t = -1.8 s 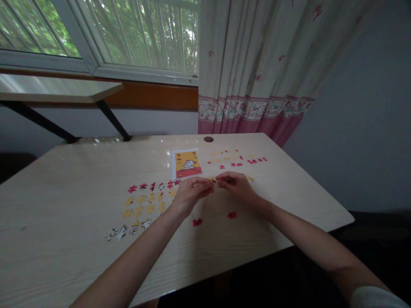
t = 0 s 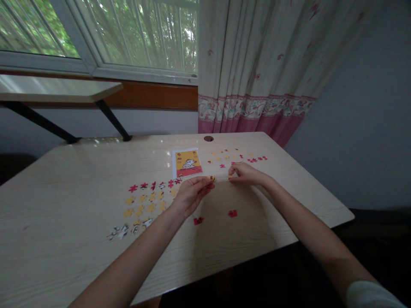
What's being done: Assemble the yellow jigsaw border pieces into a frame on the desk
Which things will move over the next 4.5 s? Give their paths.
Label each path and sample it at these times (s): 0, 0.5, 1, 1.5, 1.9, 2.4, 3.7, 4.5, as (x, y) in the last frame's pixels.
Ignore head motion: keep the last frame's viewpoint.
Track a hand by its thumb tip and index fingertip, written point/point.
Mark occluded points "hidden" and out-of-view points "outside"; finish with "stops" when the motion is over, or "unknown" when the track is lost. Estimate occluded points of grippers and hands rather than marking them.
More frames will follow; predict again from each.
yellow corner jigsaw piece with red marking: (230, 178) (216, 176) stops
right hand: (231, 180)/(230, 177) (217, 174)/(220, 171) (215, 178)/(220, 173) (216, 175)/(221, 172) (216, 175)/(221, 173) (215, 177)/(220, 174) (216, 185)/(217, 178) (218, 177)/(227, 172)

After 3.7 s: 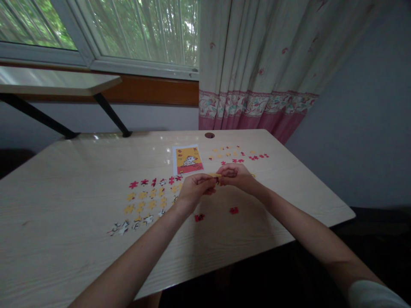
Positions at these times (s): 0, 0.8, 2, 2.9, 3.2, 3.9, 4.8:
yellow jigsaw piece with red marking: (215, 176) (217, 175) (226, 176) stops
yellow corner jigsaw piece with red marking: (218, 175) (219, 173) (227, 173) stops
left hand: (217, 181)/(216, 181) (214, 177)/(213, 178) (198, 179)/(200, 180) (200, 183)/(204, 180) (200, 183)/(205, 181) (200, 184)/(206, 180) (199, 183)/(202, 182)
right hand: (218, 182)/(218, 175) (219, 174)/(228, 170) (234, 171)/(233, 171) (230, 175)/(226, 175) (230, 177)/(227, 176) (230, 177)/(227, 177) (233, 174)/(230, 173)

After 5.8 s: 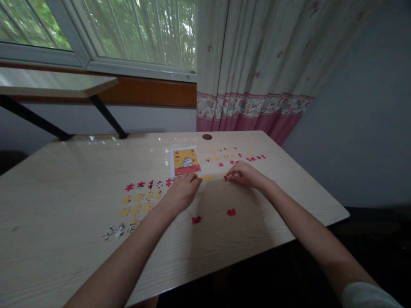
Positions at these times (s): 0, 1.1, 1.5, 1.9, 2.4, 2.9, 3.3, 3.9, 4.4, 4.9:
left hand: (197, 185)/(200, 183) (196, 183)/(199, 180) (196, 184)/(200, 180) (196, 184)/(199, 180) (197, 183)/(199, 180) (195, 185)/(200, 179) (194, 194)/(199, 190) (197, 197)/(200, 195) stops
right hand: (229, 178)/(226, 177) (259, 157)/(258, 157) (259, 157)/(258, 158) (252, 170)/(254, 171) (245, 178)/(245, 173) (246, 179)/(245, 174) (252, 182)/(252, 177) (245, 179)/(243, 173) stops

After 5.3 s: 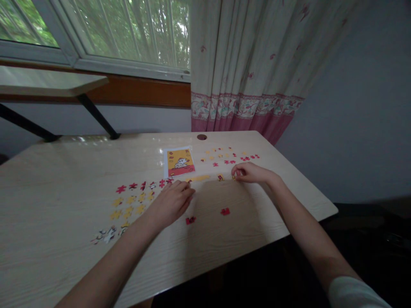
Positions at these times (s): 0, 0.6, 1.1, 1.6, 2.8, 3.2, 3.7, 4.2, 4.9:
yellow jigsaw piece with red spot: hidden hidden hidden hidden (220, 155) (210, 182) (206, 185) (206, 189) (217, 181)
left hand: (191, 197)/(194, 196) (191, 197)/(194, 196) (191, 197)/(194, 195) (191, 197)/(194, 196) (192, 196)/(197, 195) (207, 191)/(207, 190) (206, 189)/(205, 190) (203, 187)/(203, 191) (198, 185)/(200, 187)
right hand: (238, 179)/(234, 178) (231, 184)/(235, 184) (236, 178)/(233, 177) (235, 171)/(232, 171) (220, 161)/(223, 160) (211, 183)/(211, 181) (208, 185)/(205, 181) (208, 194)/(205, 187) (219, 185)/(219, 179)

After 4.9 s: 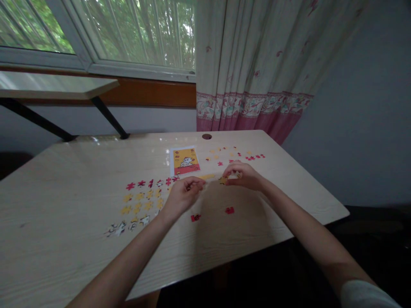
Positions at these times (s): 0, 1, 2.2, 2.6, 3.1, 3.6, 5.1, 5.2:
left hand: (203, 184)/(206, 186) (216, 178)/(225, 176) (207, 178)/(217, 177) (197, 186)/(203, 180) (196, 187)/(201, 183) (196, 187)/(201, 183) (195, 185)/(198, 180) (195, 185)/(198, 181)
right hand: (225, 184)/(224, 178) (229, 183)/(230, 180) (233, 178)/(230, 175) (229, 182)/(227, 176) (230, 183)/(227, 175) (230, 182)/(226, 175) (235, 178)/(232, 174) (235, 178)/(232, 174)

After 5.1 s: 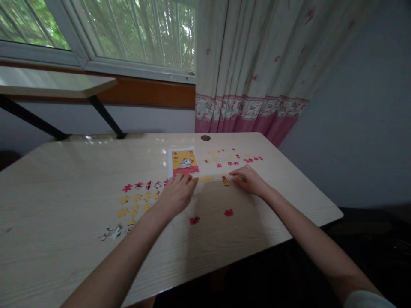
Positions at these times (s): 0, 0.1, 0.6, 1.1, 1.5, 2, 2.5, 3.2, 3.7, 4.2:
yellow jigsaw piece with small dark mark: hidden hidden (238, 178) (238, 178) (238, 178) (238, 178) (238, 178) (238, 178) (238, 178) (232, 196)
yellow jigsaw edge piece: hidden hidden hidden (248, 178) (248, 178) (249, 179) (247, 179) (230, 192) stops
right hand: (233, 180)/(230, 176) (233, 180)/(230, 176) (246, 177)/(243, 173) (249, 175)/(249, 176) (248, 181)/(247, 179) (249, 181)/(249, 180) (247, 181)/(248, 180) (231, 196)/(230, 194) (243, 176)/(240, 176) (232, 199)/(232, 196)

